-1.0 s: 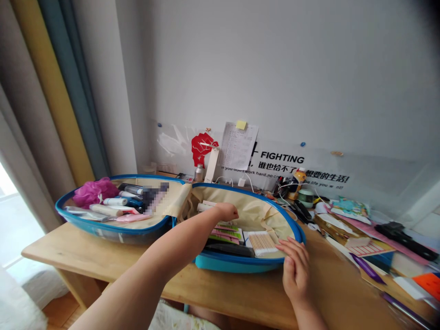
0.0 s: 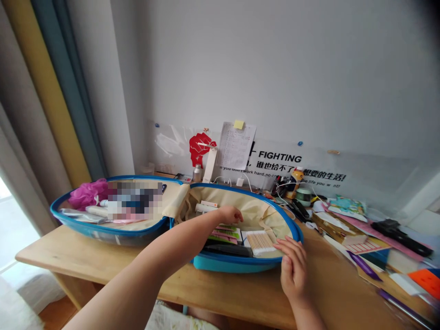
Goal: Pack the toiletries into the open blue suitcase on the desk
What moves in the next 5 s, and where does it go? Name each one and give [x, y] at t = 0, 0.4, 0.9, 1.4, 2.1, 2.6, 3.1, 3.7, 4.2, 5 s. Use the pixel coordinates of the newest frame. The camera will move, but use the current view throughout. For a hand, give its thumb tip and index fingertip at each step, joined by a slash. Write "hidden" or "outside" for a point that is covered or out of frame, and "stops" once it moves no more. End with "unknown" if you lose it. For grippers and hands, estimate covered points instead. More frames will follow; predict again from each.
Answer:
red, white and blue toothpaste tube: [122, 212] [122, 212] [122, 212] [122, 212] [122, 212] [122, 212] [122, 212] [125, 211] [174, 208] [244, 205]
left hand: [237, 222]/[242, 222] [239, 226]/[240, 225] [236, 224]/[237, 224] [236, 226]/[237, 225] [235, 203]/[234, 204] [141, 179]/[145, 180] [102, 205]/[119, 201] [124, 210]/[128, 208] unknown

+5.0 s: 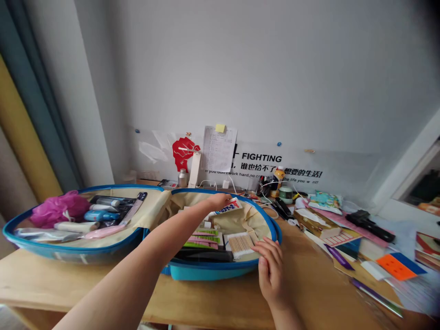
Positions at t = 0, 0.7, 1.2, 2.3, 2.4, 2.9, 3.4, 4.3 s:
red, white and blue toothpaste tube: [225, 207] [231, 219] stops
small blue tube: [103, 216] [103, 216] hidden [100, 215] [101, 213] [168, 181] [240, 215] [232, 226]
left hand: [231, 202]/[231, 203] [232, 217]/[231, 211] [176, 179]/[177, 181] [90, 221]/[101, 210] [92, 219]/[101, 209] [162, 192]/[164, 185] [234, 225]/[233, 214] [224, 227]/[229, 219]

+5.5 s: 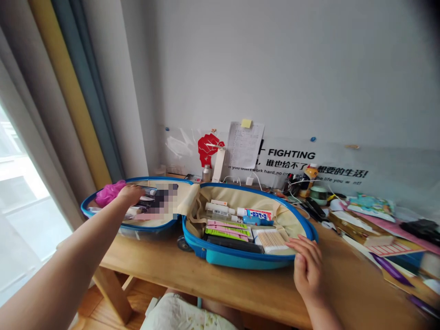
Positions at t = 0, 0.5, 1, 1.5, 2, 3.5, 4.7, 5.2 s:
small white tube: [145, 197] [181, 204] [224, 212] [222, 218] stops
small white tube: [148, 191] [148, 191] [148, 191] [148, 191] [152, 191] [218, 201] [216, 207] [216, 207]
left hand: [137, 198]/[144, 196] [151, 184]/[152, 182] [219, 211]/[218, 207] [218, 212]/[219, 210] [149, 190]/[156, 188] [218, 203]/[221, 197] unknown

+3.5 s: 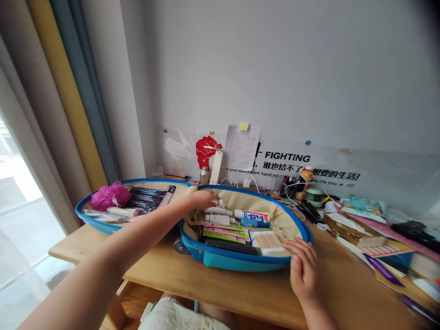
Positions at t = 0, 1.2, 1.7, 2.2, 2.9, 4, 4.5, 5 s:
small white tube: [129, 211] hidden hidden hidden [217, 201] stops
small beige bottle: [120, 212] [120, 212] [120, 212] [120, 212] [120, 212] hidden [130, 213] [172, 184]

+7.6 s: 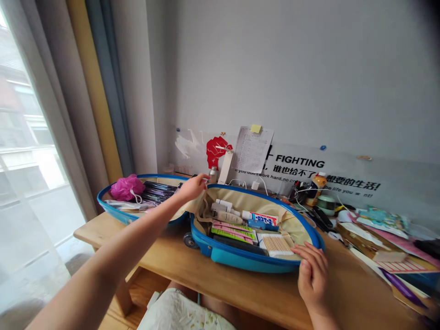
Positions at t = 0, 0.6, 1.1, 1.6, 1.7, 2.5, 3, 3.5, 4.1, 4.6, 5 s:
flat pink oval item: [158, 210] [157, 210] [169, 191] [235, 223] [233, 229] [235, 240] stops
magenta bath pouf: [127, 188] [127, 188] [127, 188] [127, 188] [127, 188] [127, 188] [127, 188] [132, 187] [262, 197] [277, 216] [277, 218]
left hand: [202, 182]/[208, 179] [141, 214]/[161, 203] [163, 191]/[167, 190] [221, 226]/[230, 219] [226, 234]/[228, 224] [237, 247]/[248, 234] [157, 180]/[156, 169] [134, 184]/[131, 184] [252, 201]/[248, 190] [261, 218]/[269, 208] [260, 214]/[267, 204]

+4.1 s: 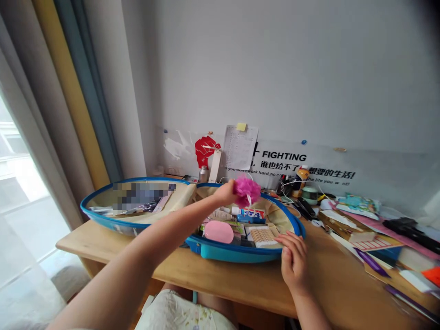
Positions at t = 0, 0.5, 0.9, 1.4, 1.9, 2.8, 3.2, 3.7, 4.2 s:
magenta bath pouf: [246, 192] [262, 209] stops
white plastic-wrapped packet: [110, 213] [110, 213] [110, 213] [110, 213] [170, 212] [237, 211] stops
left hand: [239, 197]/[235, 187] [248, 212]/[255, 202] [247, 209]/[254, 198] [140, 214]/[143, 200] unknown

